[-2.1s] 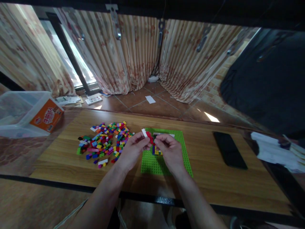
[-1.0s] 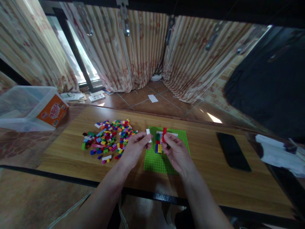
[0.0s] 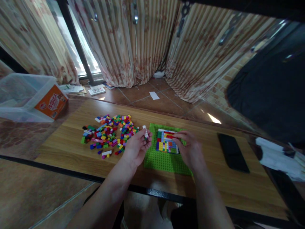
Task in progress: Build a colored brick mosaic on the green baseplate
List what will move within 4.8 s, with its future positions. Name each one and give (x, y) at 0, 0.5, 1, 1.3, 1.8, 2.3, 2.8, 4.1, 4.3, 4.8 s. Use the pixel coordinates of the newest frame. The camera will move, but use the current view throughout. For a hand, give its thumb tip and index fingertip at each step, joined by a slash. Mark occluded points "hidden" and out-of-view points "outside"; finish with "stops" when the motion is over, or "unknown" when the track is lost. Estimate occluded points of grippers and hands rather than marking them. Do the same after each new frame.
long white brick: (145, 132) (146, 132) (147, 132) (147, 131) (148, 133) (152, 136) (160, 134) (178, 133) (172, 137) (165, 141)
left hand: (146, 130)/(149, 132) (147, 130)/(150, 132) (147, 131)/(151, 133) (148, 131)/(151, 133) (148, 133)/(151, 134) (153, 135)/(156, 137) (163, 134)/(162, 143) (129, 127)/(131, 122) (141, 130)/(144, 125) (156, 141)/(161, 135)
right hand: (174, 138)/(171, 138) (171, 136)/(169, 136) (170, 136)/(170, 136) (172, 134)/(173, 130) (168, 132)/(169, 130) (168, 132)/(168, 131) (176, 133)/(173, 126) (183, 136)/(182, 137) (178, 140)/(176, 141) (167, 145)/(164, 146)

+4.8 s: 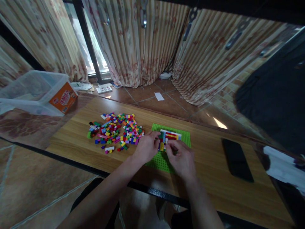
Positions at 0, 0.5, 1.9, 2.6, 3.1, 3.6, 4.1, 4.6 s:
left hand: (157, 141)/(163, 135) (158, 141)/(163, 137) (159, 141)/(164, 135) (164, 146)/(173, 143) (163, 145)/(172, 142) (163, 146)/(172, 142) (162, 145)/(173, 141) (160, 144)/(173, 140)

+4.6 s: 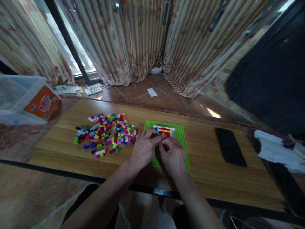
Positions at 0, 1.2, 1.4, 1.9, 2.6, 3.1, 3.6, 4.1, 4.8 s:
long white brick: hidden hidden hidden (171, 136) (166, 135) (163, 134) stops
left hand: (154, 141)/(166, 136) (154, 141)/(165, 137) (153, 141)/(165, 136) (153, 139)/(161, 130) (154, 138)/(159, 135) stops
right hand: (163, 142)/(160, 148) (161, 142)/(159, 147) (163, 142)/(161, 146) (177, 140)/(173, 137) (172, 137)/(166, 136) (169, 134)/(164, 134) (169, 134)/(164, 134) (168, 134)/(164, 134) (170, 133)/(168, 132)

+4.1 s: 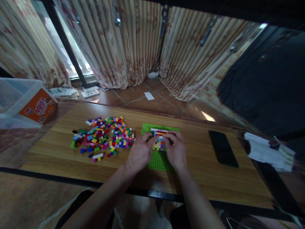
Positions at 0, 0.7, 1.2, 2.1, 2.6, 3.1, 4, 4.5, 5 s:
left hand: (151, 144)/(159, 137) (150, 146)/(158, 138) (132, 130)/(138, 126) (118, 131)/(118, 131) (114, 131)/(117, 131) (112, 131)/(117, 127) (153, 140)/(153, 133) (155, 142)/(155, 137) (143, 134)/(148, 134)
right hand: (165, 137)/(161, 137) (166, 136)/(165, 136) (175, 132)/(172, 134) (171, 133)/(170, 134) (174, 131)/(173, 134) (173, 132)/(172, 134) (157, 138)/(153, 135) (156, 140)/(151, 140) (163, 137)/(161, 136)

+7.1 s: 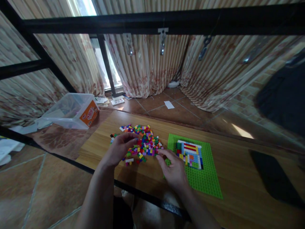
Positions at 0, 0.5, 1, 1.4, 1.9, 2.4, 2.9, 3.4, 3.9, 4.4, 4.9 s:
short red brick: (138, 140) (158, 152) (190, 144) (186, 144) (179, 146) stops
left hand: (140, 140)/(139, 138) (156, 149)/(157, 148) (140, 139)/(142, 138) (166, 146)/(171, 144) (176, 151)/(182, 147) (179, 145)/(181, 148) (176, 145)/(177, 153) (178, 146)/(176, 148) (179, 146)/(177, 147) (175, 149)/(179, 147) (175, 154)/(179, 145)
right hand: (159, 156)/(156, 152) (158, 154)/(156, 151) (191, 144)/(189, 138) (187, 146)/(184, 141) (183, 143)/(179, 142) (185, 144)/(181, 142) (184, 145)/(179, 142) (184, 146)/(179, 144) (188, 146)/(183, 142) (187, 152)/(179, 144) (185, 154)/(178, 144)

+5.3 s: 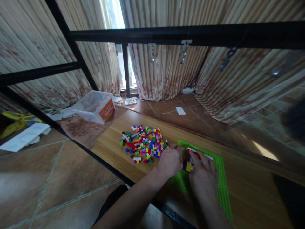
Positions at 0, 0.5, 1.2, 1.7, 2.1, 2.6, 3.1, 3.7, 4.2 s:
small light blue brick: hidden hidden (186, 152) (209, 153) (210, 160) (210, 159) (211, 160) hidden hidden
left hand: (180, 154)/(184, 153) (145, 140)/(145, 138) (189, 154)/(186, 152) (198, 156)/(193, 154) (188, 157)/(188, 153) (187, 160)/(189, 155) (187, 161)/(189, 156) (186, 162)/(188, 156) (185, 164)/(187, 157)
right hand: (195, 167)/(189, 152) (213, 158)/(208, 153) (195, 155)/(190, 149) (209, 158)/(206, 155) (214, 163)/(210, 159) (211, 161)/(210, 156) (214, 154)/(208, 154) (211, 155)/(204, 156) (212, 158)/(205, 158)

